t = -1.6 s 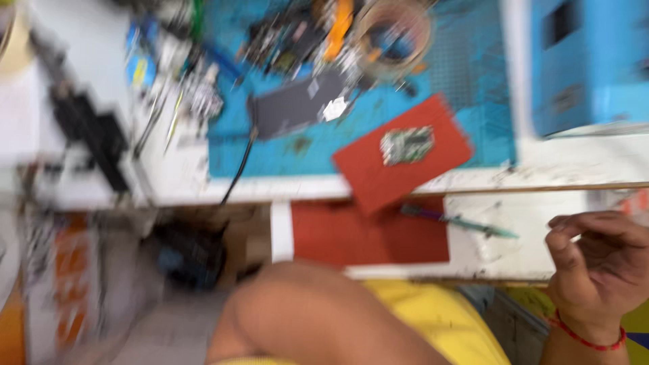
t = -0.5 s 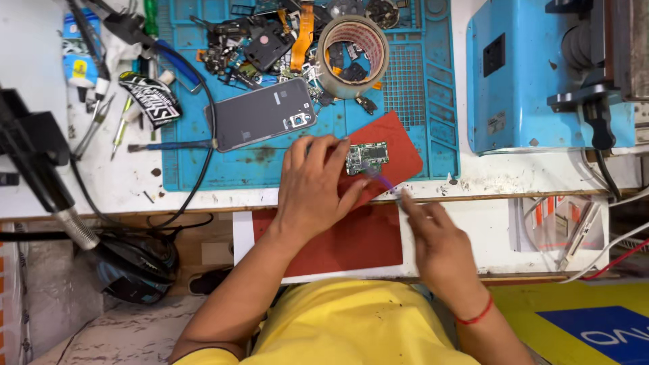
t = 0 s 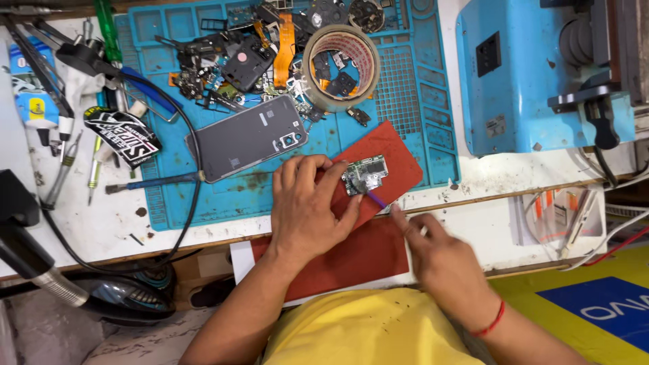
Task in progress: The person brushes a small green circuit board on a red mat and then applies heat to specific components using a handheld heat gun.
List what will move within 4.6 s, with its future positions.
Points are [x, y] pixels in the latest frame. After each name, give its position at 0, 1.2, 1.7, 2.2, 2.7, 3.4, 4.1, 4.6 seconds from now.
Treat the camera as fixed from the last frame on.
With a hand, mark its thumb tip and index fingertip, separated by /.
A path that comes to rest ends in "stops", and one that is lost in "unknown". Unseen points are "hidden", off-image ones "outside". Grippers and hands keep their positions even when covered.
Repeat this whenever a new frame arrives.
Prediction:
purple and mint toothbrush: [391, 212] [378, 195] [396, 203] [397, 200] [399, 188] [402, 179] stops
right hand: [417, 243]/[394, 206] [398, 227]/[380, 187] [409, 226]/[395, 193] [408, 224]/[391, 190] [407, 210]/[391, 179] [413, 205]/[396, 171] [414, 199]/[393, 166] [415, 207]/[396, 170]

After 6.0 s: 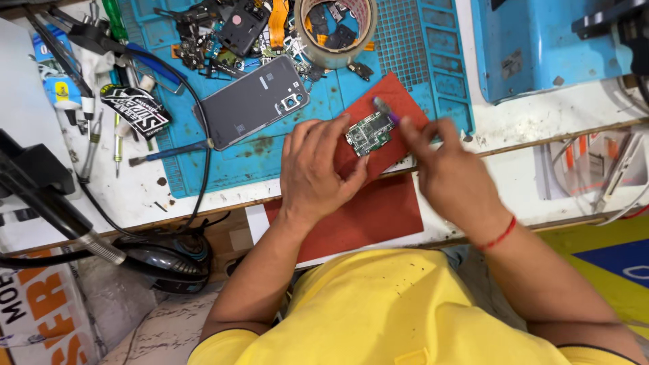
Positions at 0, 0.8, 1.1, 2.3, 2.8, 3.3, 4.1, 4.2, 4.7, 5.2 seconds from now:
purple and mint toothbrush: [410, 132] [392, 155] [402, 150] [407, 168] [405, 149] [391, 165] [403, 132] [391, 161] [388, 168] [389, 158]
right hand: [425, 158]/[404, 119] [409, 181]/[386, 149] [414, 174]/[393, 141] [429, 196]/[401, 160] [415, 172]/[396, 137] [414, 195]/[384, 154] [417, 152]/[394, 120] [406, 180]/[382, 150] [412, 194]/[385, 161] [407, 180]/[385, 151]

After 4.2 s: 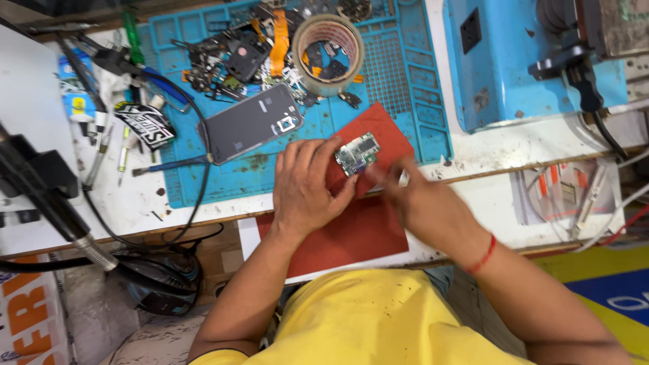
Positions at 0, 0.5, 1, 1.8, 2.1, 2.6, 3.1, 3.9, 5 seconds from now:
purple and mint toothbrush: [379, 178] [377, 185] [377, 175] [384, 182] [403, 151] [390, 155] [399, 155] [393, 155] [407, 136]
left hand: [352, 177]/[337, 136] [353, 175]/[336, 137] [353, 176]/[338, 137] [353, 183]/[335, 137] [357, 182]/[337, 139] [355, 181]/[341, 149] [352, 178]/[336, 150] [350, 175]/[334, 144] [350, 178]/[335, 150]
right hand: [394, 196]/[371, 168] [400, 209]/[374, 178] [394, 196]/[373, 169] [397, 199]/[375, 173] [413, 174]/[394, 143] [398, 174]/[380, 144] [405, 173]/[389, 146] [401, 179]/[381, 146] [425, 149]/[393, 131]

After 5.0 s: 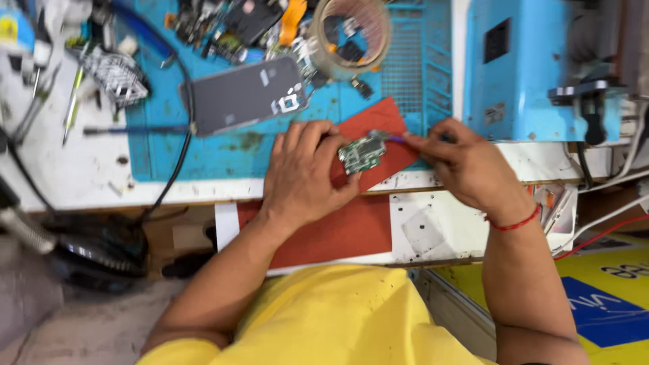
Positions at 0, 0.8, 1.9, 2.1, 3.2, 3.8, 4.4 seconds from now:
purple and mint toothbrush: [416, 142] [393, 180] [398, 161] [388, 181] [394, 163] [367, 184] [397, 154]
left hand: [353, 177]/[342, 144] [352, 173]/[342, 138] [352, 178]/[343, 137] [353, 179]/[344, 137] [356, 171]/[348, 139] stops
right hand: [431, 158]/[403, 134] [408, 207]/[387, 172] [409, 183]/[394, 150] [402, 195]/[382, 161] [403, 198]/[386, 158] [397, 207]/[375, 168] [410, 179]/[393, 142]

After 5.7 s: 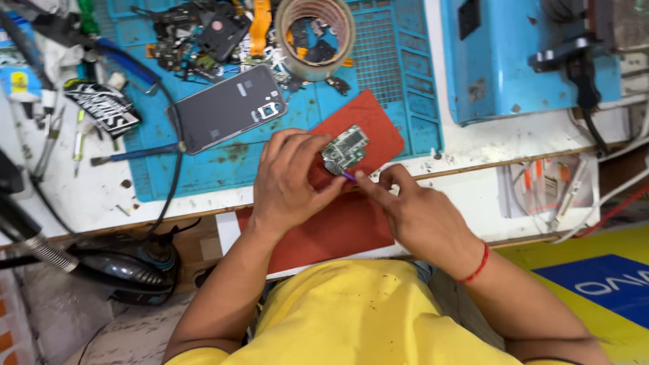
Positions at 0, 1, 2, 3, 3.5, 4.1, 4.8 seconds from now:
purple and mint toothbrush: [364, 184] [368, 182] [372, 186] [359, 181] [354, 182] [373, 153] [364, 168]
left hand: [340, 178]/[328, 137] [339, 175]/[322, 137] [338, 179]/[321, 141] [337, 177]/[325, 139] [335, 179]/[323, 140] [336, 178]/[321, 144] [336, 196]/[330, 164]
right hand: [396, 205]/[360, 176] [394, 207]/[361, 174] [403, 214]/[369, 176] [387, 210]/[353, 171] [378, 211]/[347, 174] [387, 177]/[364, 143] [381, 189]/[354, 160]

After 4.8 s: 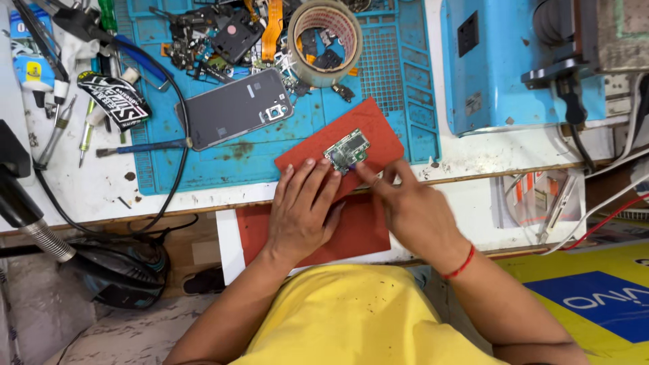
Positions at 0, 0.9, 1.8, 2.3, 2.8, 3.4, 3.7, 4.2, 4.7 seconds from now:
purple and mint toothbrush: [369, 176] [382, 168] [375, 174] [379, 173] [368, 168] [360, 166] [387, 170] [369, 182] [372, 176]
left hand: [340, 201]/[338, 170] [347, 184]/[330, 154] [346, 181]/[329, 153] [346, 180]/[329, 152] [349, 181]/[331, 150] [344, 181]/[330, 150] [349, 184]/[333, 156] [344, 182]/[327, 157] [343, 178]/[329, 149]
right hand: [384, 197]/[360, 168] [400, 186]/[374, 158] [391, 192]/[366, 168] [394, 191]/[369, 164] [384, 188]/[360, 155] [376, 194]/[353, 156] [392, 187]/[375, 155] [384, 203]/[362, 174] [387, 197]/[364, 168]

